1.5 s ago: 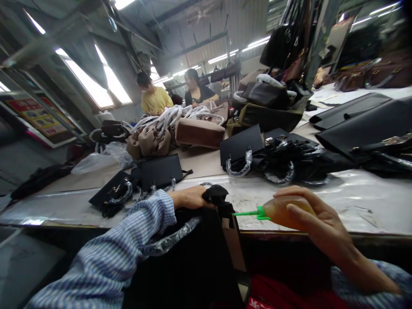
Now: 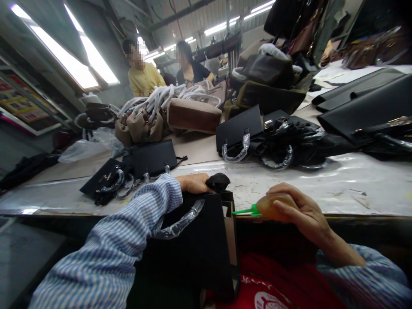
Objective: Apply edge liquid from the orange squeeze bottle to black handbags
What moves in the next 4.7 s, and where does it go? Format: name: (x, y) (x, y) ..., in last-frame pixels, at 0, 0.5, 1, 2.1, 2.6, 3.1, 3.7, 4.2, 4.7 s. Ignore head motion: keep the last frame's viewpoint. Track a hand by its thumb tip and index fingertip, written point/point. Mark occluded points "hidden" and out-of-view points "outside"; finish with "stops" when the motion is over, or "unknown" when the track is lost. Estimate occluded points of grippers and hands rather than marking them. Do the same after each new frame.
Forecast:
black handbag with plastic-wrapped handles: (194, 240) (194, 240) (195, 236) (194, 227) (195, 222) stops
orange squeeze bottle with green nozzle: (276, 207) (273, 219) (279, 215) (276, 226) (276, 226) (277, 226) (276, 234) (275, 243) (275, 246)
small black cloth: (218, 182) (218, 182) (218, 180) (218, 176) (216, 173) stops
left hand: (214, 196)/(211, 196) (214, 195)/(211, 196) (214, 193)/(210, 193) (214, 188)/(211, 188) (213, 185)/(212, 184) stops
right hand: (273, 202)/(269, 199) (271, 211)/(265, 207) (280, 211)/(274, 204) (275, 222)/(269, 213) (275, 224)/(269, 216) (276, 226)/(271, 219) (275, 234)/(270, 223) (273, 241)/(268, 231) (271, 245)/(267, 237)

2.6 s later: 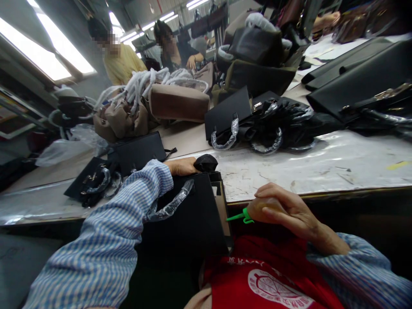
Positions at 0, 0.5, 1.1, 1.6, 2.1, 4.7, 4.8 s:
black handbag with plastic-wrapped handles: (187, 215) (187, 213) (187, 213) (187, 214) (187, 212) (221, 163) (222, 163)
orange squeeze bottle with green nozzle: (265, 210) (266, 211) (265, 218) (264, 227) (264, 229) (305, 180) (306, 175)
small black cloth: (205, 163) (206, 162) (206, 163) (207, 163) (207, 163) (228, 138) (228, 138)
left hand: (203, 176)/(202, 175) (203, 177)/(200, 175) (203, 176)/(202, 174) (204, 177)/(203, 174) (205, 177)/(203, 174) (225, 153)/(215, 158) unknown
right hand: (263, 209)/(258, 202) (265, 211)/(259, 204) (264, 218)/(259, 209) (262, 225)/(257, 217) (260, 229)/(256, 222) (305, 173)/(301, 171) (306, 170)/(303, 167)

